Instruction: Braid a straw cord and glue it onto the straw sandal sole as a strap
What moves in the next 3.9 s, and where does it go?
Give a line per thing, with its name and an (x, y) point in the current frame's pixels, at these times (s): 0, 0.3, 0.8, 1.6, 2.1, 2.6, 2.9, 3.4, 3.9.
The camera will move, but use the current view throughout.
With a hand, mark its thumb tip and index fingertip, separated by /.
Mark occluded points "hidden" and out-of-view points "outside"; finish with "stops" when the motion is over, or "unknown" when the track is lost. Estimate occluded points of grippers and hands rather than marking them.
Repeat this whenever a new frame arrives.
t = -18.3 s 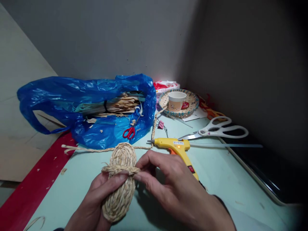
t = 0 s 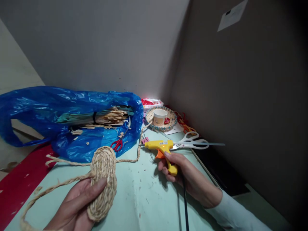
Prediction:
woven straw sandal sole with braided strap: (103, 182) (107, 182) (110, 187) (111, 189) (111, 186) (109, 185) (114, 195) (115, 193) (115, 191)
left hand: (112, 175)/(104, 172) (118, 186)/(112, 163) (118, 181)/(118, 169) (119, 181)/(122, 166) (119, 180)/(118, 162) (122, 185)/(120, 177) (126, 189)/(126, 174) (122, 188)/(127, 178) (121, 188)/(121, 184)
right hand: (161, 151)/(158, 163) (166, 156)/(165, 161) (135, 199)/(122, 180) (134, 195)/(121, 181) (149, 178)/(143, 179) unknown

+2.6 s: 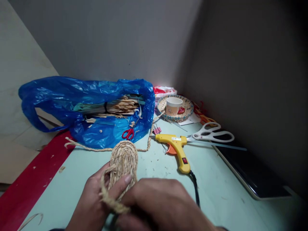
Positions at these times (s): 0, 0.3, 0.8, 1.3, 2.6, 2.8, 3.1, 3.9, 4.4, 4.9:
woven straw sandal sole with braided strap: (123, 172) (129, 182) (128, 182) (128, 180) (124, 184) (126, 184) (124, 177) (142, 172) (139, 177) (139, 182)
left hand: (136, 172)/(133, 165) (140, 178)/(139, 163) (136, 176)/(140, 166) (135, 175)/(134, 172) (138, 180)/(132, 175) (140, 185)/(136, 177) (136, 179)/(136, 169) (150, 170)/(145, 157) (147, 179)/(145, 163) (131, 180)/(127, 166)

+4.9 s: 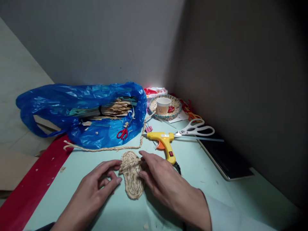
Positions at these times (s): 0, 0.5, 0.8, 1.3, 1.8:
left hand: (124, 173)/(121, 162) (127, 168)/(129, 164) (125, 169)/(127, 166) (114, 165)/(117, 159) (111, 160)/(114, 162)
right hand: (143, 171)/(138, 156) (139, 158)/(135, 161) (141, 156)/(136, 156) (156, 150)/(151, 152) (140, 185)/(138, 146)

